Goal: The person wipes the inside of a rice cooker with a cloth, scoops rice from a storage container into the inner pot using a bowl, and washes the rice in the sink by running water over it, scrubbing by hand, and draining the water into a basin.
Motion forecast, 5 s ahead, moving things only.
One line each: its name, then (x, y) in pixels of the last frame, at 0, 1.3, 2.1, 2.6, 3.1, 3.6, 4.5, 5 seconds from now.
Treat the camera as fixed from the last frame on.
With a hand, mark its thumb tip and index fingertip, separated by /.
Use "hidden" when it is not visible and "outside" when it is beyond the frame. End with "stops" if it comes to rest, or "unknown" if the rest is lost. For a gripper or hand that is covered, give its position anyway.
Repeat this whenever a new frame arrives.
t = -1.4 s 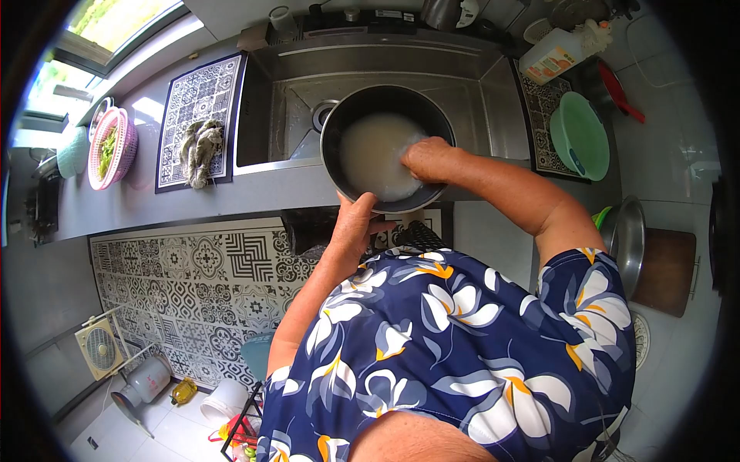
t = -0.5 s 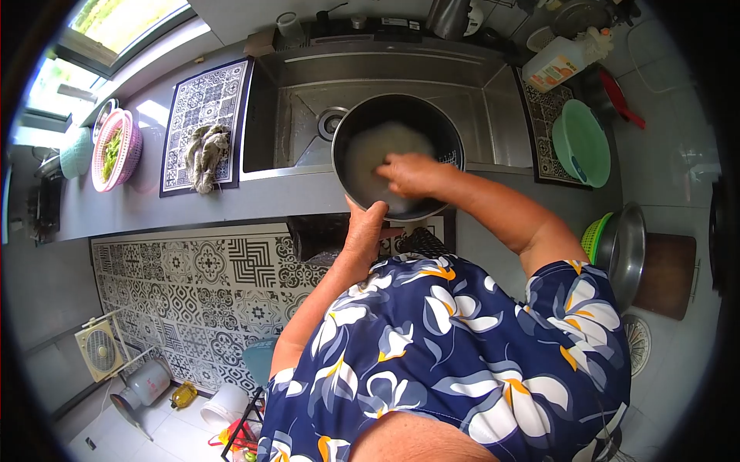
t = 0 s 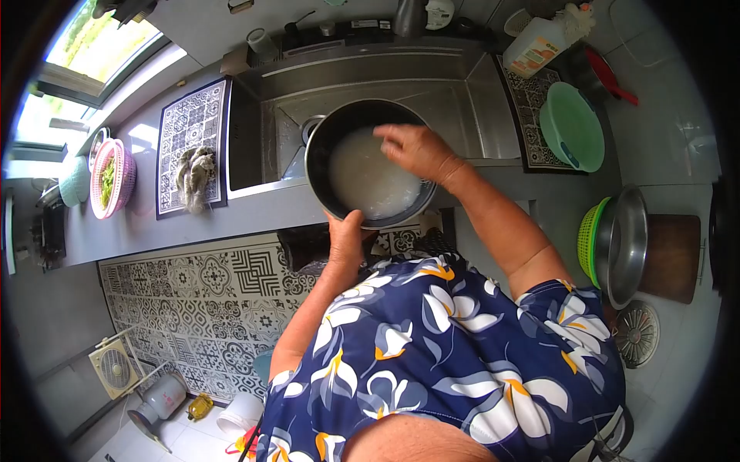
black rice cooker inner pot: (371, 163) (561, 90) (582, 90) (583, 89) (585, 89) (584, 90) (587, 92) (559, 90)
left hand: (362, 212)/(350, 191) (557, 87)/(540, 51) (595, 81)/(587, 55) (598, 81)/(588, 51) (602, 83)/(594, 53) (606, 86)/(598, 54) (608, 89)/(603, 57) unknown
right hand: (388, 148)/(380, 140) (572, 134)/(565, 117) (577, 132)/(568, 121) (578, 130)/(569, 121) (577, 129)/(567, 119) stops

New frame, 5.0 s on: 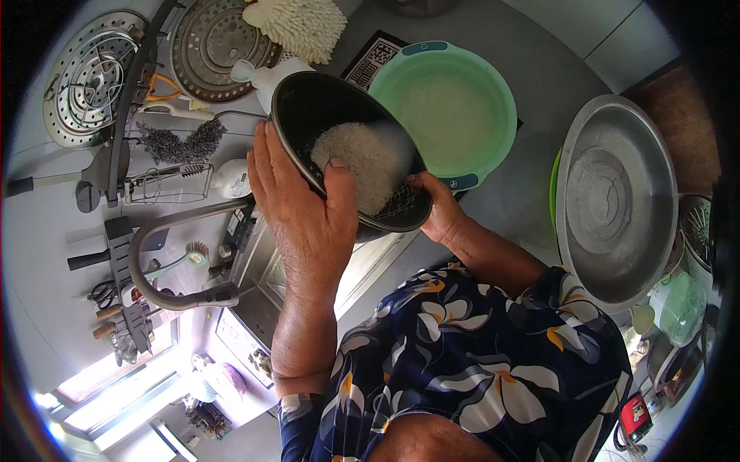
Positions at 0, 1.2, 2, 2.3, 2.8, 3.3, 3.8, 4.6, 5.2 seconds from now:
black rice cooker inner pot: (350, 152) (355, 152) (353, 153) (332, 189) (300, 314) (293, 345) (283, 308) (292, 307) (303, 302)
right hand: (412, 177)/(393, 177) (412, 175)/(391, 177) (412, 175)/(392, 175) (401, 198)/(385, 178) (344, 299)/(327, 280) (299, 322)/(303, 306) (255, 239)/(263, 240) (284, 221)/(286, 226) (317, 237)/(314, 243)

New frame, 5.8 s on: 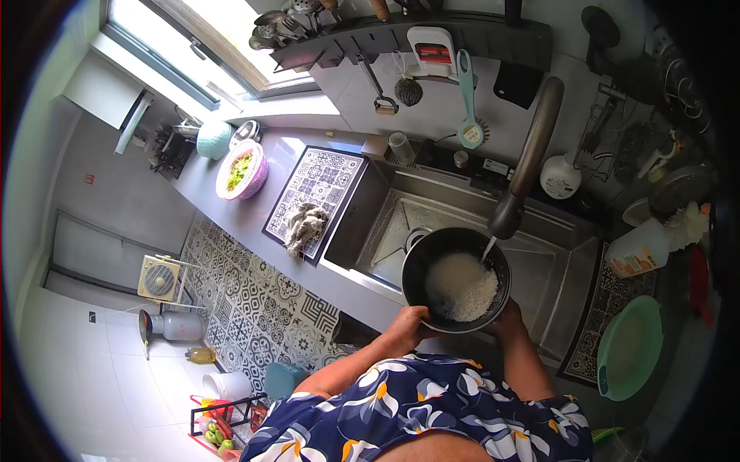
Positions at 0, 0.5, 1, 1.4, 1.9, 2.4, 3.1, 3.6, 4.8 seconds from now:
right hand: (497, 292)/(490, 283) (493, 294)/(486, 285) (484, 309)/(485, 297) (493, 297)/(486, 296) (495, 296)/(486, 294) (511, 243)/(504, 246) (505, 197)/(499, 199) (503, 194)/(496, 195) (509, 195)/(505, 195)

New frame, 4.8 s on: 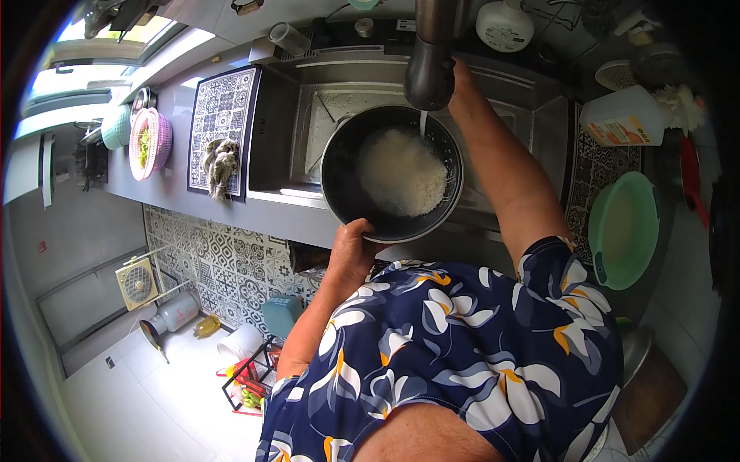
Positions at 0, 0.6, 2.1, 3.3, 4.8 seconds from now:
black rice cooker inner pot: (392, 173) (393, 173) (392, 174) (330, 232) (338, 229)
left hand: (371, 226)/(380, 216) (372, 227)/(382, 211) (372, 229)/(382, 213) (317, 275)/(326, 251) (326, 271)/(336, 252)
right hand: (441, 54)/(435, 56) (437, 54)/(428, 57) (447, 61)/(438, 62) (344, 279)/(346, 257) (355, 254)/(352, 213)

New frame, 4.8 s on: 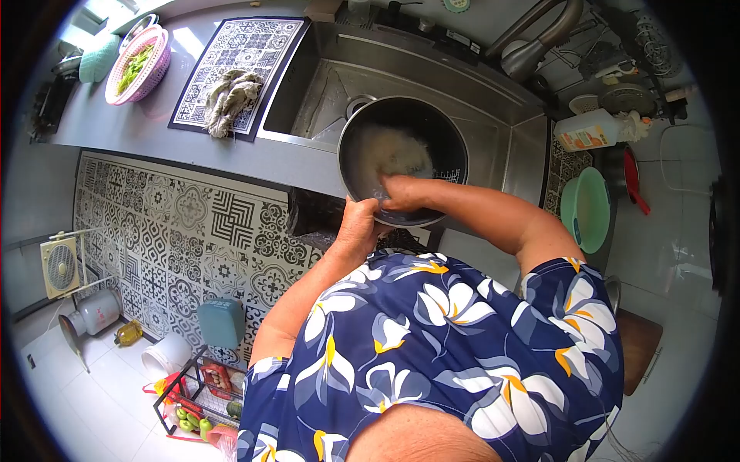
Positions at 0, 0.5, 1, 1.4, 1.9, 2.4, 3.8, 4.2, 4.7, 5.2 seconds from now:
right hand: (385, 209)/(381, 170) (406, 156)/(405, 131) (363, 196)/(360, 190) (383, 154)/(366, 136) (365, 199)/(364, 182) (402, 149)/(404, 132) (372, 204)/(365, 196) (389, 149)/(381, 133) (369, 198)/(360, 172) (395, 148)/(396, 129)

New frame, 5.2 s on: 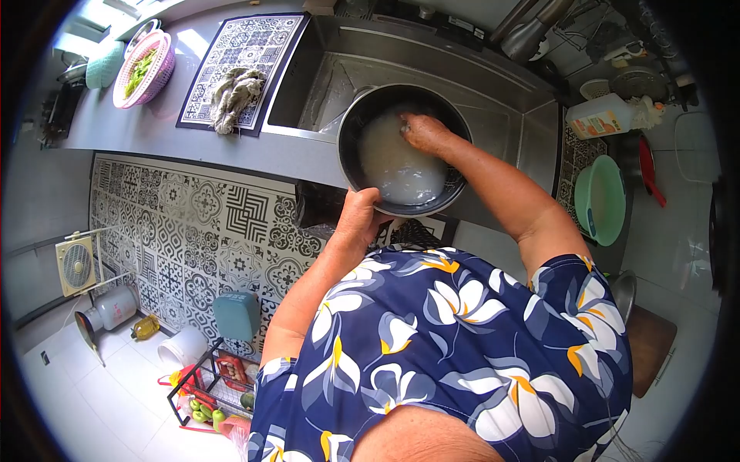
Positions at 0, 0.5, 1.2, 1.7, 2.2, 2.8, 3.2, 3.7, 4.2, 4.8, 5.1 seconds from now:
right hand: (398, 137)/(399, 118) (376, 185)/(369, 177) (405, 199)/(389, 164) (396, 135)/(396, 128) (370, 181)/(360, 154) (409, 148)/(397, 122) (371, 188)/(365, 163) (400, 141)/(401, 120) (371, 182)/(363, 172) (411, 190)/(393, 145) (367, 191)/(361, 171)

